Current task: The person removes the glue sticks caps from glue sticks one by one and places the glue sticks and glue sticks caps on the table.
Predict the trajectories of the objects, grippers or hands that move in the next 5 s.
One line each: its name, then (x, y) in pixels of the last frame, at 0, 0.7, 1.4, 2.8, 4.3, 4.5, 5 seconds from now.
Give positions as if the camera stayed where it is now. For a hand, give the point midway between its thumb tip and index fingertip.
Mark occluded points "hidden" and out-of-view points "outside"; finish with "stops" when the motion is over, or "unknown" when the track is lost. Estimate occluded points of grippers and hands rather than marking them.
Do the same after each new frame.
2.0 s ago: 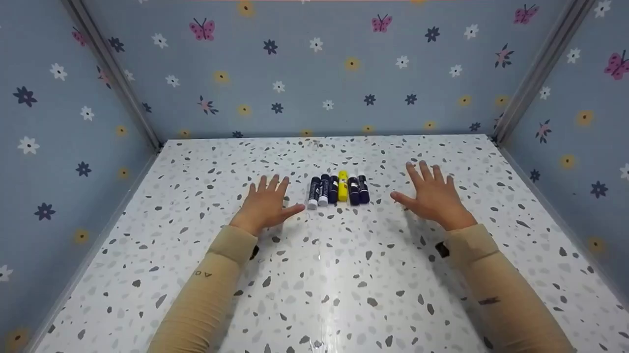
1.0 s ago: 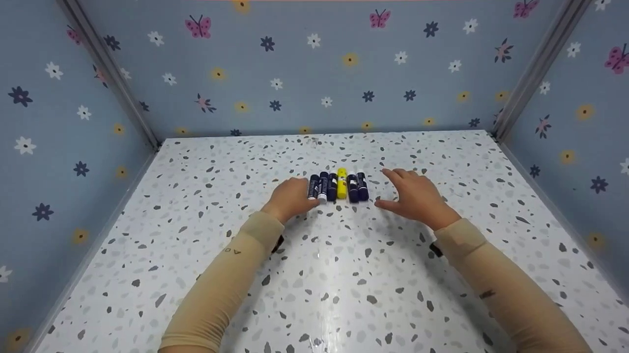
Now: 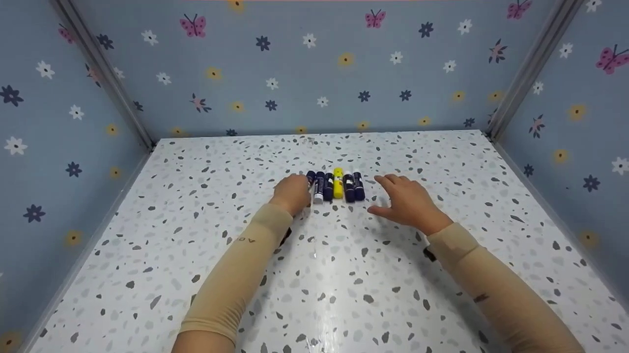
navy glue stick with white base: (310, 184) (303, 183) (313, 174) (335, 188) (338, 195) stops
navy glue stick cap: (312, 176) (308, 177) (322, 168) (347, 187) (348, 195) stops
left hand: (298, 191) (293, 187) (298, 182) (322, 186) (325, 185) (326, 188) (325, 194)
right hand: (364, 189) (356, 184) (347, 176) (341, 186) (338, 195) stops

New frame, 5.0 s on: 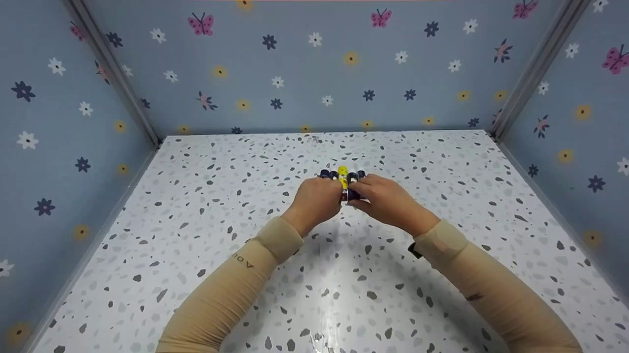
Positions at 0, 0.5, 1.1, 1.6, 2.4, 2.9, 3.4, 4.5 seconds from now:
navy glue stick with white base: (343, 196) (342, 201) (340, 203) (340, 203) (318, 196) (312, 193) stops
navy glue stick cap: (353, 195) (353, 200) (353, 201) (354, 201) (375, 196) (378, 197) (374, 210) (361, 248)
left hand: (329, 192) (329, 202) (327, 204) (326, 204) (304, 199) (301, 197) (307, 197) (308, 197)
right hand: (342, 194) (343, 199) (343, 200) (344, 199) (364, 194) (367, 196) (364, 210) (354, 245)

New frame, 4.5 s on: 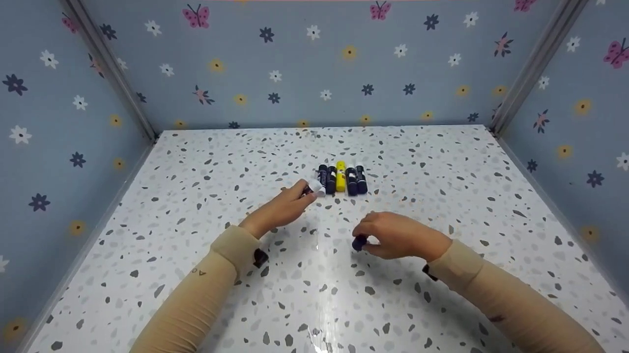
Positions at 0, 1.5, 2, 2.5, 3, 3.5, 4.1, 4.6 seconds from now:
navy glue stick with white base: (310, 190) (322, 208) (322, 232) (320, 248) (318, 252) stops
navy glue stick cap: (359, 243) (355, 262) stops
left hand: (306, 192) (320, 207) (317, 231) (315, 249) (314, 254) (310, 252) (299, 230) (302, 206)
right hand: (352, 240) (348, 263) (348, 264) (349, 264) (349, 264) (350, 263) (348, 256) (351, 237)

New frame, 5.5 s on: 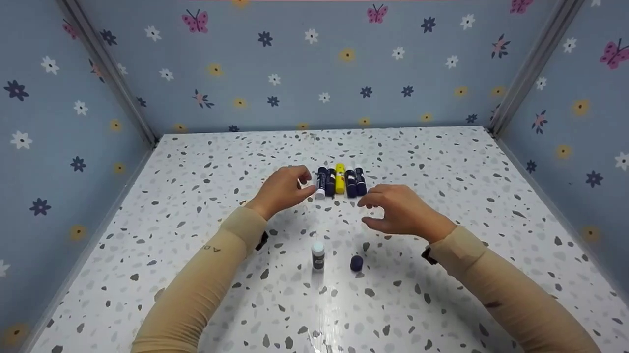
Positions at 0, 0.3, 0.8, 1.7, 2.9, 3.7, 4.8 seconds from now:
navy glue stick with white base: (321, 183) (321, 183) (322, 183) (323, 180) (310, 178) (303, 175) (322, 177)
navy glue stick cap: (322, 170) (322, 170) (322, 170) (322, 170) (317, 170) (311, 167) (336, 170)
left hand: (306, 181) (311, 181) (317, 183) (320, 185) (300, 181) (292, 180) (307, 179)
right hand: (354, 210) (352, 209) (353, 207) (348, 204) (345, 198) (340, 184) (338, 168)

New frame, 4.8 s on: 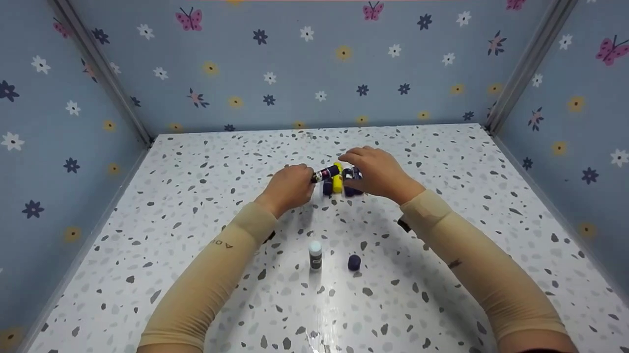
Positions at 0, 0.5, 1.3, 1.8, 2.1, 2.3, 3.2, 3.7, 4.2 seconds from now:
navy glue stick with white base: (318, 176) (326, 179) (327, 180) (330, 181) (328, 182) (326, 183) (325, 188) (325, 193) (302, 187)
navy glue stick cap: (333, 170) (343, 175) (345, 178) (342, 180) (337, 181) (335, 182) (334, 186) (334, 191) (356, 184)
left hand: (304, 178) (311, 178) (315, 180) (322, 177) (323, 177) (320, 179) (315, 188) (312, 193) (290, 191)
right hand: (335, 167) (333, 173) (334, 177) (330, 179) (325, 182) (324, 183) (324, 186) (325, 191) (344, 184)

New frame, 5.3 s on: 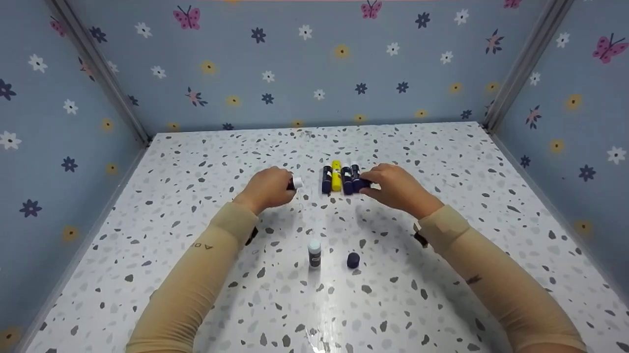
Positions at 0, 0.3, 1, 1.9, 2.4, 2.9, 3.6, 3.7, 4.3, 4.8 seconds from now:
navy glue stick with white base: (292, 184) (293, 182) (298, 179) (303, 181) (304, 184) (304, 189) (305, 190) (309, 193) (312, 207) (312, 220)
navy glue stick cap: (365, 183) (361, 189) (355, 197) (352, 220) (350, 232) (351, 239) stops
left hand: (280, 187) (285, 185) (299, 184) (304, 185) (302, 187) (301, 189) (305, 192) (307, 196) (307, 207) (310, 220)
right hand: (353, 183) (349, 187) (348, 196) (344, 216) (343, 228) (346, 237) stops

